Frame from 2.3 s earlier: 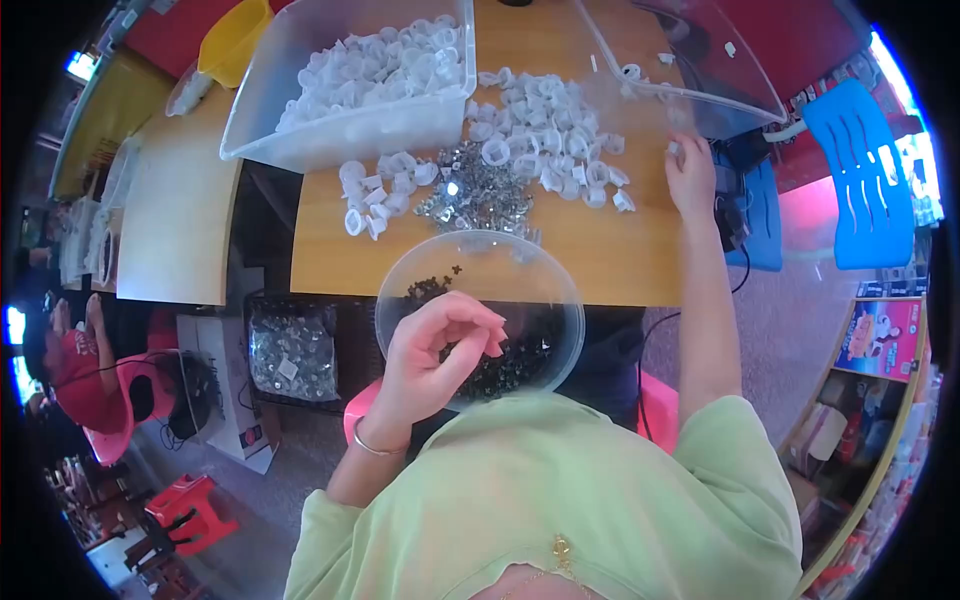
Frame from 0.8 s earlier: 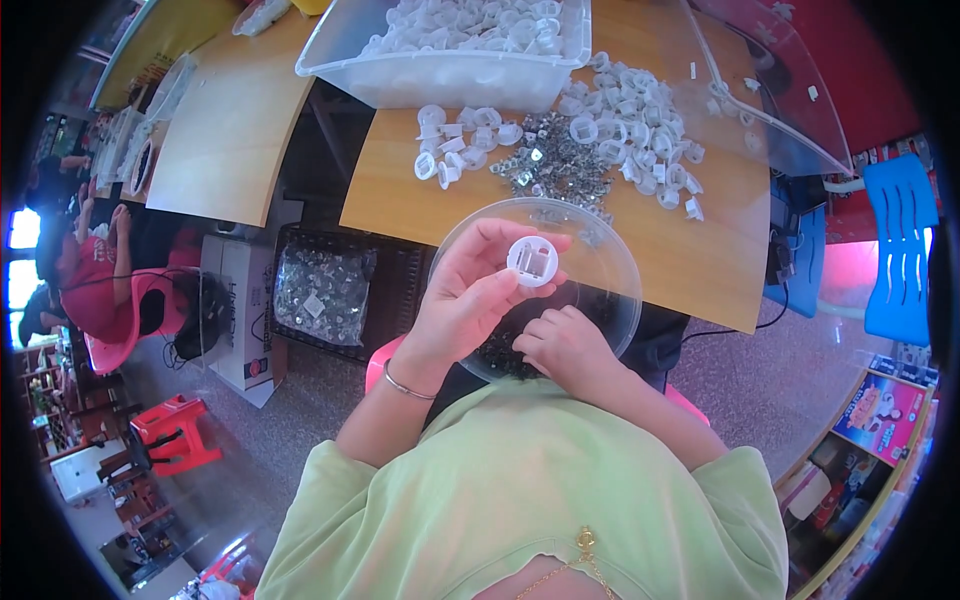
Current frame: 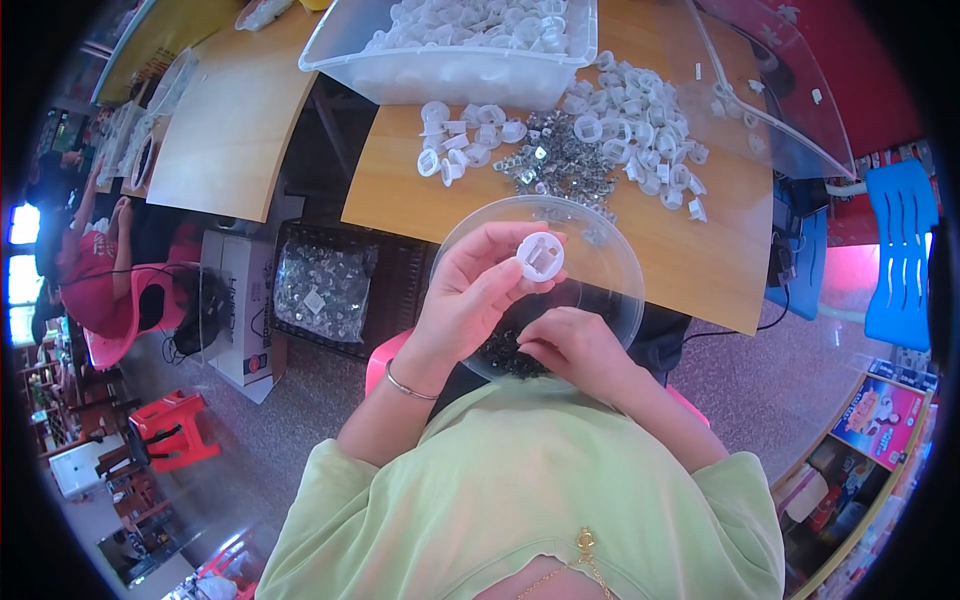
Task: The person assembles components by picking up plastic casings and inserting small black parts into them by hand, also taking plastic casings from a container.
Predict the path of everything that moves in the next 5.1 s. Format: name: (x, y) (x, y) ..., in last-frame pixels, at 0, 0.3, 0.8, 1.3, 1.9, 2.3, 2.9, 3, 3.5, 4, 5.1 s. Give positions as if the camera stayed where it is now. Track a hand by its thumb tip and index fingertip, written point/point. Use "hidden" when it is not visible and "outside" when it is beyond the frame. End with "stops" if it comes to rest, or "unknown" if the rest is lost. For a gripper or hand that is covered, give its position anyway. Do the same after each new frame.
white plastic casing: (540, 256) (539, 257) (543, 260) (556, 268) (569, 278) (571, 280) (576, 281) (578, 283) (583, 294) stops
small black part: hidden hidden (593, 287) (608, 290) (614, 285) (617, 285) (604, 290) (607, 291) (606, 295) (595, 293) (589, 288)
left hand: (518, 252)/(541, 221) (514, 250)/(539, 218) (519, 257)/(533, 223) (527, 258)/(553, 229) (549, 277)/(571, 237) (553, 281)/(572, 238) (557, 284)/(576, 243) (558, 284)/(579, 243) (561, 286)/(582, 266) (574, 296)/(589, 273) (571, 288)/(590, 272)
right hand: (534, 347)/(536, 336) (543, 341)/(538, 322) (595, 293)/(597, 274) (610, 294)/(619, 277) (617, 294)/(617, 266) (615, 300)/(614, 266) (623, 301)/(626, 281) (629, 305)/(632, 285) (612, 298)/(612, 275) (607, 297)/(617, 287) (600, 292)/(611, 280)

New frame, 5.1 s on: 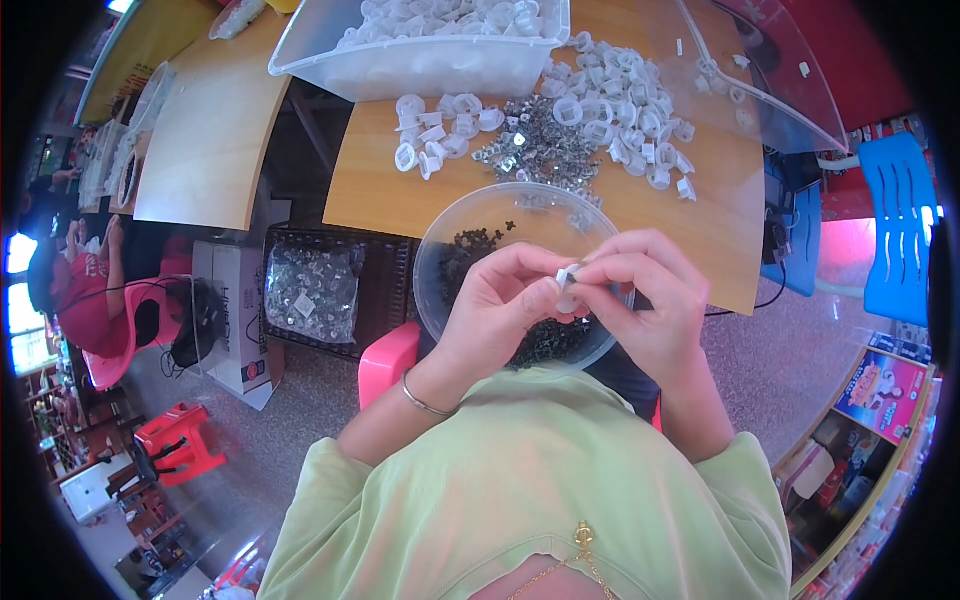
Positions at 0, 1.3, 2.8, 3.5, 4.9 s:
white plastic casing: (569, 285) (586, 281) (585, 260) (578, 259) (781, 103)
small black part: (573, 277) (585, 275) hidden (573, 253) hidden
left hand: (554, 278)/(574, 260) (567, 276)/(589, 252) (568, 273)/(577, 246) (553, 263)/(567, 232) (529, 263)/(536, 242)
right hand: (585, 280)/(595, 268) (590, 277)/(608, 252) (591, 261)/(606, 247) (591, 261)/(599, 236) (793, 110)/(801, 103)

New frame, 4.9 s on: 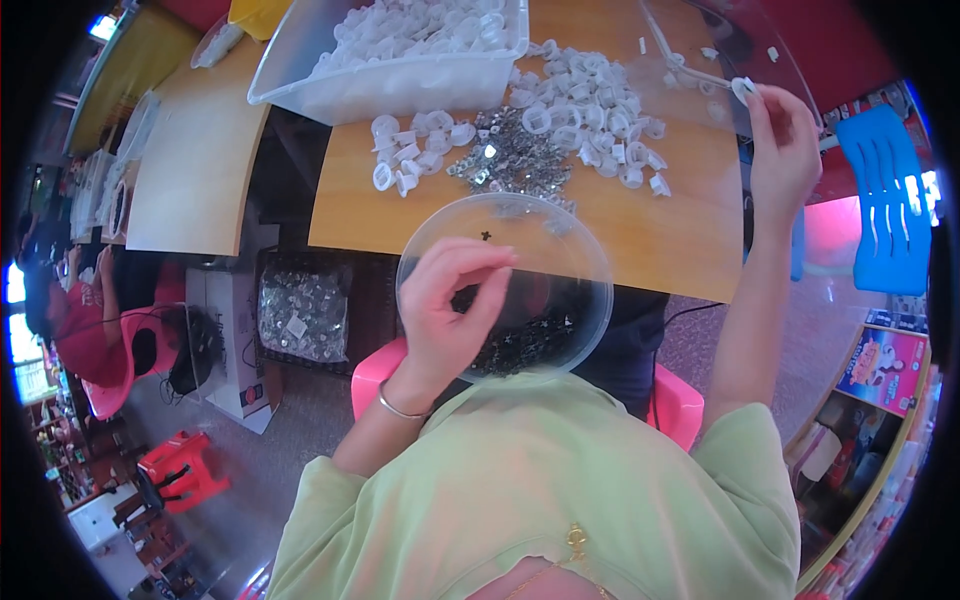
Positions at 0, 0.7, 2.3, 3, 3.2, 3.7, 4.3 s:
white plastic casing: (744, 90) hidden (765, 142) hidden hidden hidden hidden
left hand: (504, 270)/(508, 249) (484, 268)/(486, 246) unknown
right hand: (757, 96)/(764, 87) (761, 162)/(764, 158) (761, 141)/(770, 132) (717, 154)/(725, 137) (687, 171)/(699, 145) (650, 188)/(656, 155) (651, 211)/(662, 184)

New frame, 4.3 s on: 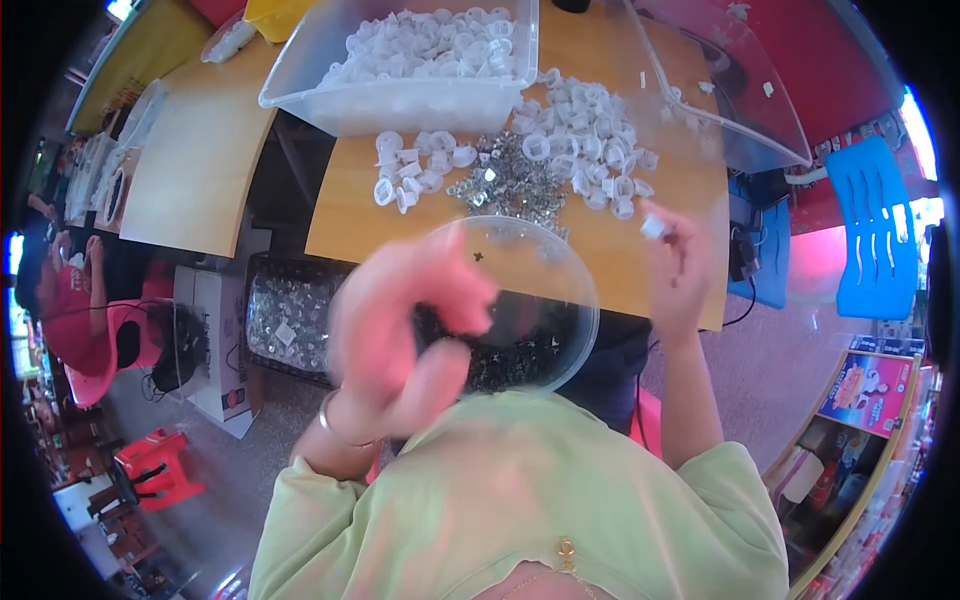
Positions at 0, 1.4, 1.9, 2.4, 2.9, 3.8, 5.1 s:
white plastic casing: (654, 226) (517, 308) (533, 310) (537, 308) (545, 306) stops
small black part: hidden (582, 292) (577, 297) (580, 293) (575, 297) (551, 306) (552, 301)
left hand: (473, 331)/(465, 219) (497, 313)/(515, 275) (518, 323)/(526, 289) (516, 308)/(520, 290) (533, 317)/(536, 282) (539, 329)/(539, 296) (543, 313)/(540, 290)
right hand: (645, 237)/(657, 212) (584, 294)/(588, 279) (587, 297)/(582, 279) (582, 304)/(583, 276) (581, 302)/(587, 289) (560, 309)/(578, 284) (561, 303)/(569, 279)

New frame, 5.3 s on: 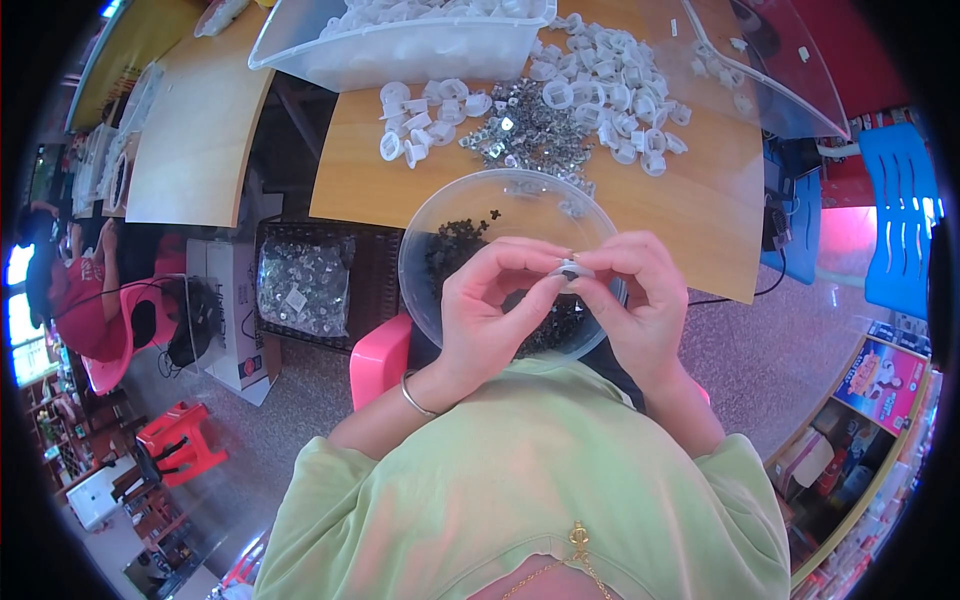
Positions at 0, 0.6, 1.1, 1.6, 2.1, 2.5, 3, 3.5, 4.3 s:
white plastic casing: (570, 270) (566, 267) (571, 271) (731, 124) hidden hidden hidden hidden hidden
white plastic casing: (653, 163) (653, 163) (653, 163) (653, 163) (653, 163) (648, 177) (550, 253) (509, 240) (540, 258)
left hand: (560, 283)/(558, 260) (562, 282)/(554, 273) (557, 283)/(551, 273) (530, 261)/(531, 216) (461, 226)/(457, 204) (531, 259)/(533, 236) (554, 270)/(561, 218) (493, 222)/(522, 194) (510, 244)/(546, 211)
right hand: (576, 280)/(589, 253) (576, 272)/(586, 254) (570, 281)/(591, 267) (745, 135)/(757, 130) (759, 89)/(760, 84) (654, 188)/(666, 175) (577, 256)/(581, 239) (539, 334)/(529, 319) (588, 286)/(588, 248)

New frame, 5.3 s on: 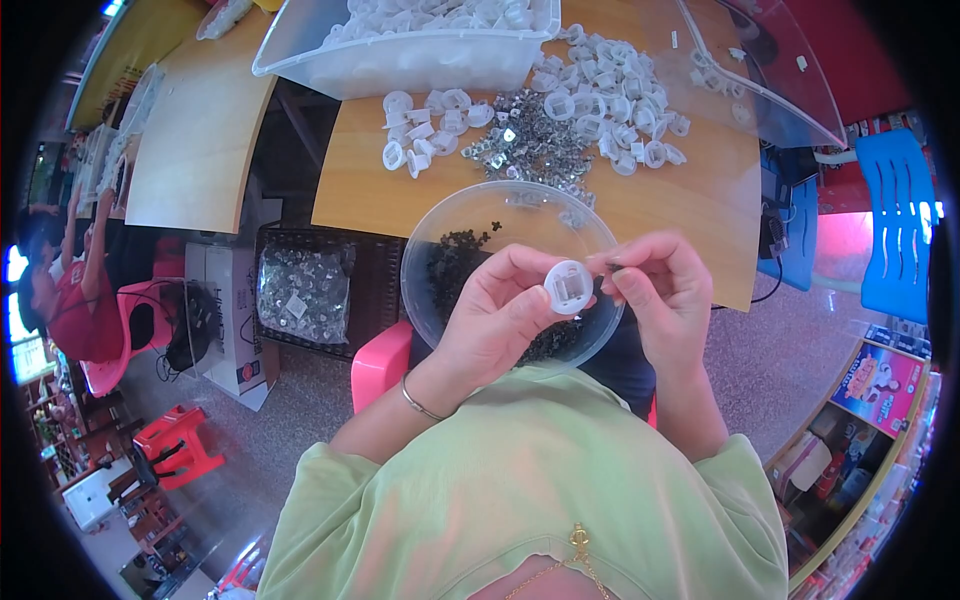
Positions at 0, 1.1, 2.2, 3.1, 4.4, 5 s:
white plastic casing: (569, 286) (558, 300) (551, 309) (548, 314) (555, 314) (558, 303)
small black part: (614, 270) (560, 305) (552, 311) (550, 313) (558, 307) (559, 291)
left hand: (545, 286)/(560, 263) (525, 272)/(563, 279) (524, 258)/(558, 296) (523, 261)/(560, 298) (536, 266)/(561, 295) (540, 253)/(558, 275)
right hand: (622, 273)/(624, 250) (572, 312)/(580, 300) (564, 312)/(578, 300) (565, 316)/(576, 306) (577, 304)/(589, 301) (576, 292)/(582, 278)

